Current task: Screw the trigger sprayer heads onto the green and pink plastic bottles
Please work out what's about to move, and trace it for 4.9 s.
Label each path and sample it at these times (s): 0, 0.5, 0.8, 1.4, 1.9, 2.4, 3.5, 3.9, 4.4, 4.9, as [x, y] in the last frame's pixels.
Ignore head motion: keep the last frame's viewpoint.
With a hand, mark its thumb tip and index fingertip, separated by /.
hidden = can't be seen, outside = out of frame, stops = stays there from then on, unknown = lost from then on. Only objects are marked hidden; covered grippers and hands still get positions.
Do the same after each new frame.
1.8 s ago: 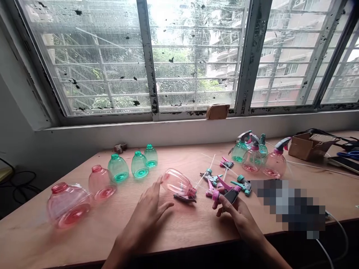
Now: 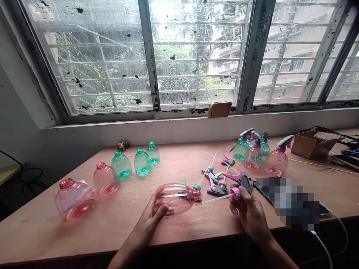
translucent pink plastic bottle: [176, 199] [188, 200] [187, 200] [186, 199] [191, 207] [197, 208] [195, 207] [194, 207] [194, 210] [193, 207]
pink and gray trigger sprayer head: [243, 186] [253, 186] [255, 184] [248, 185] [231, 192] [229, 191] [227, 195] [225, 192] [226, 193] [227, 195]
left hand: [166, 202]/[168, 189] [176, 198]/[179, 195] [177, 199]/[177, 192] [176, 200]/[175, 191] [189, 222]/[177, 194] [193, 234]/[187, 194] [187, 220]/[183, 192] [189, 228]/[179, 191] [187, 225]/[182, 193] [185, 218]/[179, 191]
right hand: [240, 188]/[232, 187] [254, 186]/[244, 189] [258, 183]/[248, 192] [246, 183]/[236, 187] [218, 195]/[216, 187] [219, 195]/[216, 192] [216, 201]/[214, 196] [214, 201]/[215, 200] [215, 202]/[216, 204] [214, 204]/[214, 205]

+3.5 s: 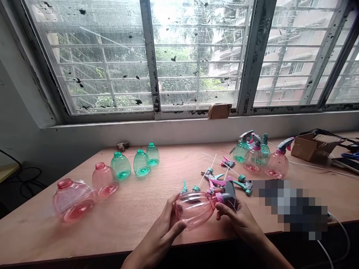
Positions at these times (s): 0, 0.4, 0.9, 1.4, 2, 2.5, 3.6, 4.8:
left hand: [186, 222]/[182, 193] [188, 230]/[178, 192] [186, 227]/[181, 195] [184, 220]/[178, 192] [179, 214]/[177, 193] [183, 221]/[179, 192] [183, 218]/[179, 192] [181, 216]/[179, 192]
right hand: [216, 203]/[214, 198] [214, 203]/[214, 202] [214, 204]/[215, 205] [214, 206]/[214, 207] [215, 207]/[214, 203] [215, 206]/[214, 205] [215, 206]/[213, 200] [215, 205]/[213, 201]

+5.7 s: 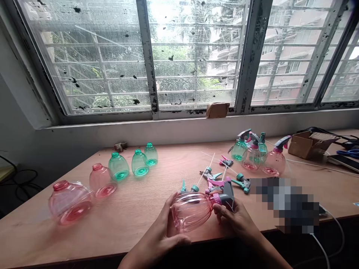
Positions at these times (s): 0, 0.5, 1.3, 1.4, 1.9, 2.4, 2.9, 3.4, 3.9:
left hand: [188, 235]/[179, 193] [189, 240]/[177, 192] [179, 218]/[178, 193] [180, 219]/[179, 194] [182, 224]/[180, 194] [183, 225]/[179, 193] [183, 227]/[179, 194] [189, 236]/[180, 193] [189, 239]/[180, 193]
right hand: [214, 204]/[210, 198] [213, 204]/[211, 201] [213, 204]/[213, 205] [213, 204]/[213, 203] [214, 204]/[210, 198] stops

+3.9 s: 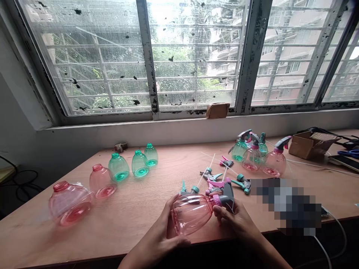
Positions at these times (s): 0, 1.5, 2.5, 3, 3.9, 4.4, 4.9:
left hand: [190, 240]/[180, 194] [188, 238]/[180, 193] [182, 222]/[179, 194] [187, 236]/[180, 194] [183, 224]/[178, 194] [180, 221]/[179, 195] [182, 227]/[179, 195]

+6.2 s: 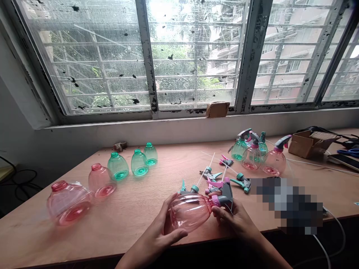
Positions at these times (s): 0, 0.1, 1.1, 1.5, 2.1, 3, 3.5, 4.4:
left hand: [185, 231]/[179, 192] [186, 233]/[179, 193] [182, 226]/[177, 193] [178, 216]/[178, 193] [185, 235]/[179, 193] [183, 229]/[179, 194] [180, 222]/[179, 194] [185, 235]/[180, 193]

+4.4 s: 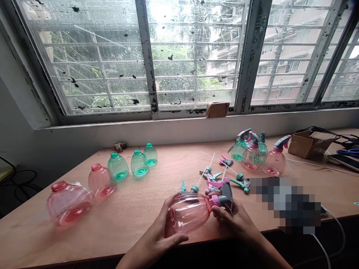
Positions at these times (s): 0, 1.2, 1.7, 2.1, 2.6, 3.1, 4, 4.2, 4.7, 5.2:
left hand: [185, 236]/[180, 193] [182, 223]/[179, 193] [175, 213]/[178, 193] [187, 235]/[178, 194] [178, 214]/[180, 193] [188, 237]/[180, 193] [182, 224]/[179, 194] [179, 217]/[178, 194] [186, 232]/[179, 194] [187, 237]/[179, 193]

